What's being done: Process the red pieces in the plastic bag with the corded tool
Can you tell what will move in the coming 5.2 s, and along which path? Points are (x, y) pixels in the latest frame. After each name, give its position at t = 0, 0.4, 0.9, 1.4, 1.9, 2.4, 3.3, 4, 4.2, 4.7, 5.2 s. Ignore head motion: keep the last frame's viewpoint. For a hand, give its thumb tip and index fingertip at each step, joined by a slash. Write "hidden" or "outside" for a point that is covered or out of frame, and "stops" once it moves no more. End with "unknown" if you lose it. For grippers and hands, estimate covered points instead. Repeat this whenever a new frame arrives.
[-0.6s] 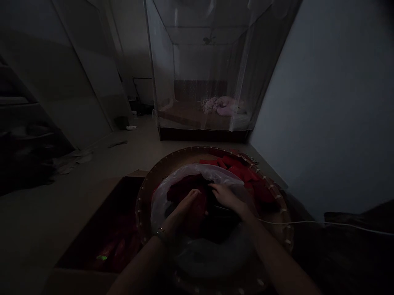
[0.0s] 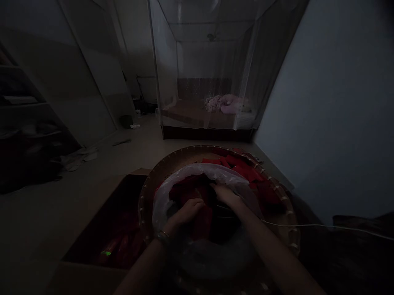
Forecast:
red foil packet: (201, 220) (203, 211) (203, 212) (203, 213) (203, 212) (205, 214) (206, 215) (206, 215) (207, 215) (206, 215) (199, 209)
left hand: (202, 204)/(203, 211) (203, 200)/(200, 202) (204, 203)/(203, 203) (203, 203)/(203, 204) (205, 206)/(205, 206) (203, 207)/(207, 207) (209, 213)/(209, 211) (210, 214)/(210, 213) (210, 215)/(211, 213) (209, 213)/(209, 211) (195, 195)/(197, 195)
right hand: (217, 193)/(209, 187) (216, 191)/(210, 187) (218, 192)/(211, 187) (215, 189)/(210, 184) (208, 182)/(207, 180) (214, 178)/(207, 181) (215, 212)/(205, 200) (211, 206)/(207, 203) (218, 211)/(209, 200) (209, 207)/(204, 207) (215, 221)/(208, 222)

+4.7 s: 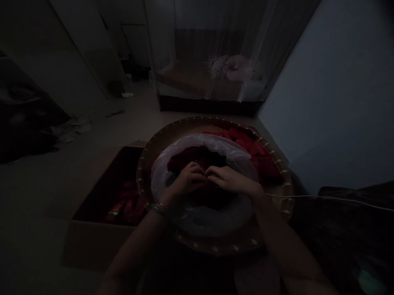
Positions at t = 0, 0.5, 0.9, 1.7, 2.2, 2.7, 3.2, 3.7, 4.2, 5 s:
red foil packet: (205, 186) (198, 180) (196, 177) (204, 180) (205, 182) (205, 180) (205, 178) (204, 183) stops
left hand: (208, 183)/(208, 182) (195, 167)/(196, 167) (194, 166)/(196, 167) (201, 173)/(205, 173) (204, 176)/(207, 176) (201, 175)/(206, 174) (200, 172)/(204, 172) (203, 175)/(207, 175) (203, 178)/(202, 178) (205, 180)/(206, 173)
right hand: (209, 179)/(203, 178) (213, 191)/(206, 191) (204, 190)/(196, 188) (214, 171)/(212, 166) (212, 172)/(207, 169) (219, 168)/(214, 165) (215, 170)/(210, 164) (208, 184)/(206, 182) (209, 184)/(208, 178) (208, 186)/(208, 185)

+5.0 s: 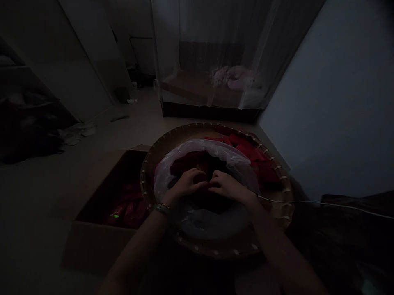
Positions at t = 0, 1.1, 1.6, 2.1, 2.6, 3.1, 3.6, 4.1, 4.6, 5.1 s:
red foil packet: (206, 188) (206, 185) (204, 183) (211, 176) (213, 176) (214, 180) (204, 164) (208, 170) (215, 182) (214, 184)
black corded heat sealer: (234, 190) (234, 190) (234, 190) hidden hidden hidden (235, 191) (238, 177) stops
left hand: (206, 184)/(207, 177) (204, 177)/(205, 178) (202, 172)/(204, 175) (211, 168)/(211, 168) (215, 171)/(213, 170) (220, 189)/(215, 185) (210, 178)/(207, 170) (209, 185)/(208, 180) (214, 198)/(213, 192) (211, 201)/(212, 195)
right hand: (210, 190)/(209, 189) (212, 180)/(211, 182) (206, 180)/(205, 179) (215, 172)/(214, 172) (217, 167)/(217, 169) (214, 171)/(215, 173) (231, 196)/(225, 180) (232, 183)/(227, 172) (227, 177)/(223, 171) (226, 177)/(222, 172)

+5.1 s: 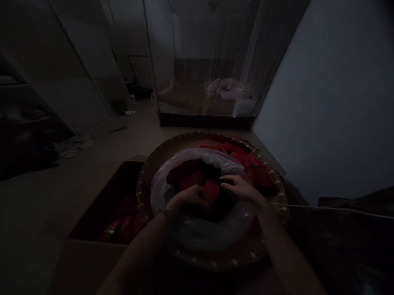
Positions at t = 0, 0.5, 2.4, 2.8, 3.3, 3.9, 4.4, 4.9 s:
red foil packet: hidden hidden hidden (187, 176) (206, 175) (208, 180) stops
black corded heat sealer: (229, 184) (228, 184) (232, 197) stops
left hand: (208, 209)/(209, 204) (206, 209)/(207, 204) (192, 175)/(193, 171) (191, 184)/(193, 181) (206, 178)/(207, 177) (203, 182)/(205, 181) (204, 180)/(204, 179) (203, 179)/(203, 179)

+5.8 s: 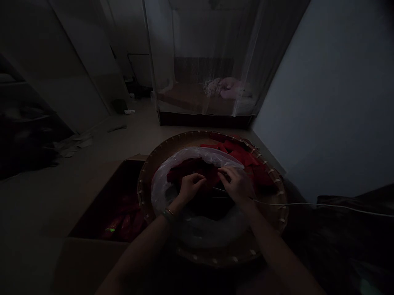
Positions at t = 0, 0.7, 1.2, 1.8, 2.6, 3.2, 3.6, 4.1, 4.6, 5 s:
red foil packet: (210, 179) (210, 179) (209, 179) (210, 180) (210, 183) (212, 188) (208, 180) (197, 177) stops
left hand: (205, 180)/(206, 180) (205, 178)/(205, 179) (205, 178)/(204, 179) (203, 179)/(204, 179) (203, 174)/(208, 174) (211, 195)/(212, 178) (205, 186)/(206, 176) (200, 178)/(198, 170) (199, 178)/(197, 169) (198, 176)/(195, 168)
right hand: (220, 173)/(216, 170) (219, 175)/(217, 165) (218, 175)/(214, 167) (215, 178)/(217, 183) (214, 178)/(207, 180) (212, 182)/(210, 188) (219, 173)/(214, 178) (211, 192)/(205, 178) (206, 184)/(202, 178) (206, 181)/(202, 174)

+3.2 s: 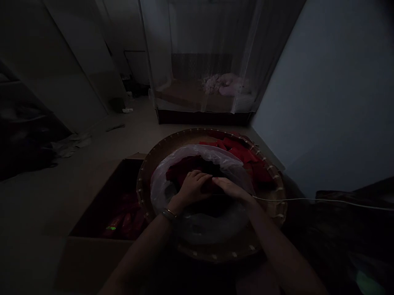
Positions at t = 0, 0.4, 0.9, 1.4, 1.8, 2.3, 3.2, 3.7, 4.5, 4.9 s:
red foil packet: (211, 185) (207, 178) (196, 175) (195, 173) (194, 172) (194, 172) (201, 180) stops
left hand: (210, 192)/(211, 176) (204, 184)/(206, 174) (199, 176)/(197, 168) (198, 176)/(196, 167) (197, 174)/(194, 166) (198, 175)/(195, 166) (205, 186)/(205, 174) stops
right hand: (211, 179)/(209, 185) (218, 170)/(213, 175) (210, 189)/(204, 176) (206, 182)/(202, 176) (205, 179)/(202, 172) (211, 168)/(208, 165) (216, 178)/(209, 169) (211, 180)/(206, 177) (211, 178)/(206, 172) (202, 183)/(203, 182)

